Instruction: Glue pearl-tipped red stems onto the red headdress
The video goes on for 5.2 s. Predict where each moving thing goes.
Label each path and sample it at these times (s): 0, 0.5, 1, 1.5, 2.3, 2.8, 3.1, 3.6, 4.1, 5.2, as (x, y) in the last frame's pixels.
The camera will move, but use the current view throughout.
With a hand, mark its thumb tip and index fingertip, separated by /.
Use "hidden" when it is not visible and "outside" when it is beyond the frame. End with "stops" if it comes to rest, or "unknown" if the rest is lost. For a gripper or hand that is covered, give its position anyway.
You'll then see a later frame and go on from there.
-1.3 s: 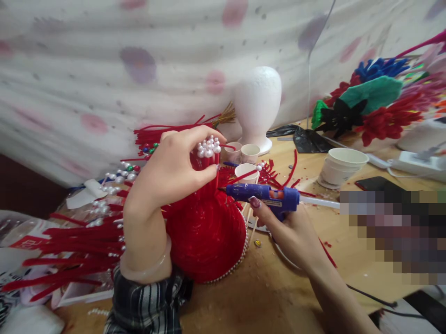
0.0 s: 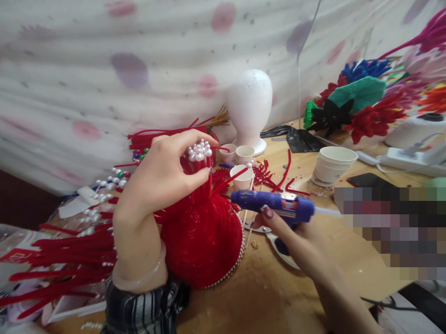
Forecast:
blue hot glue gun: (277, 206) (336, 217) (341, 220) (347, 221) stops
wooden stick: (249, 229) (249, 229) (249, 229) (249, 229) (249, 229) (249, 229) (249, 229) (249, 229) (249, 229) (252, 219)
single pearl-tipped red stem: (236, 175) (236, 175) (236, 175) (236, 175) (221, 163) (215, 160) (215, 163) (225, 163) hidden hidden
left hand: (206, 167)/(218, 148) (206, 167)/(218, 148) (205, 167)/(218, 148) (205, 167)/(217, 149) (202, 168)/(217, 149) (203, 168)/(214, 144) (211, 168)/(216, 145) (216, 168)/(224, 147) stops
right hand: (262, 208)/(255, 215) (321, 219)/(319, 225) (332, 226)/(338, 238) (295, 219)/(288, 213) (223, 142)/(231, 157) (207, 140)/(215, 143) (209, 139)/(210, 147) (227, 144)/(219, 150) (266, 180)/(268, 191) (257, 210)/(254, 200)

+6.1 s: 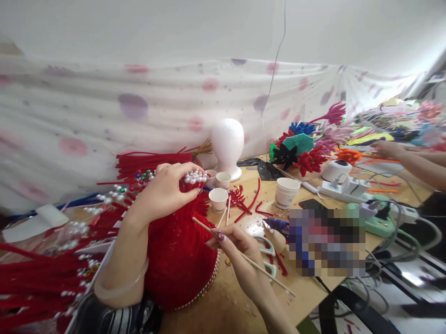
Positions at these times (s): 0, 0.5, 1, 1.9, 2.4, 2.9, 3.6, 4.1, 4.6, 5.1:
wooden stick: (244, 257) (242, 263) (247, 253) (220, 242) (208, 227) (202, 224) (202, 219) (201, 220) (201, 222) (217, 216)
right hand: (219, 231)/(212, 235) (216, 240)/(206, 242) (230, 231)/(217, 235) (213, 223)/(203, 223) (208, 229)/(201, 240) (206, 230)/(196, 238) (207, 231)/(197, 237) (205, 231)/(195, 236) (203, 230)/(195, 233) (218, 224)/(208, 230)

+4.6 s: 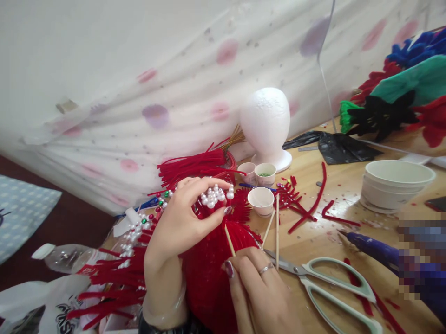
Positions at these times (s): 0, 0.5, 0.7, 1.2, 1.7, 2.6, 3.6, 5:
wooden stick: (234, 255) (255, 251) (244, 252) (268, 246) (248, 274) (259, 291) (266, 318) (281, 290)
left hand: (220, 207)/(229, 190) (222, 207)/(230, 190) (221, 206)/(229, 190) (221, 206)/(229, 189) (223, 207)/(230, 190) (224, 207)/(232, 190) (220, 210)/(228, 192) (190, 212)/(209, 205)
right hand: (238, 268)/(227, 274) (259, 265)/(245, 271) (251, 266)/(241, 281) (268, 262)/(253, 274) (254, 283)/(248, 305) (264, 300)/(255, 319) (250, 264)/(248, 287) (255, 240)/(244, 221)

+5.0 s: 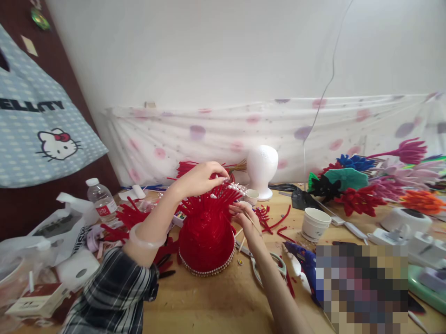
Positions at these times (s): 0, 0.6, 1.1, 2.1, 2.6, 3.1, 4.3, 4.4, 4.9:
wooden stick: (242, 243) (239, 254) (239, 258) (238, 264) (242, 267) (242, 258) (226, 237) (226, 238) (232, 236)
left hand: (223, 181)/(229, 183) (212, 193)/(217, 194) (209, 192)/(213, 190) unknown
right hand: (238, 215)/(234, 207) (235, 234)/(235, 222) (238, 240)/(235, 227) (235, 241)/(234, 233) (236, 239)/(235, 233) (235, 245)/(232, 238) (232, 248)/(223, 241) (235, 248)/(225, 241) (239, 247)/(230, 241)

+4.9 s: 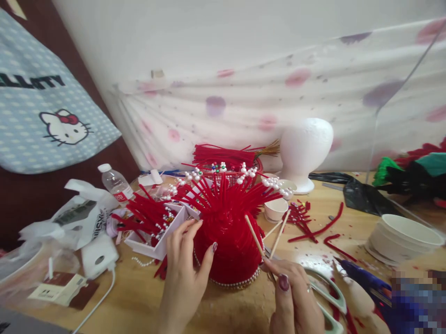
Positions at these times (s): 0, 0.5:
wooden stick: (263, 254) (242, 257)
left hand: (208, 243)/(203, 221) (220, 248)/(216, 217)
right hand: (276, 275)/(261, 262) (252, 272)/(237, 259)

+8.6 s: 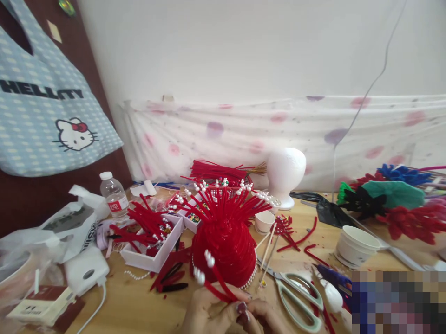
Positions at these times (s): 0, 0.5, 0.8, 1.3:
pair of pearl-tipped red stems: (218, 286) (212, 287) (219, 289) (283, 263)
left hand: (245, 299)/(249, 302) (236, 291)/(236, 293) (225, 299)/(237, 287) (214, 179)/(220, 178)

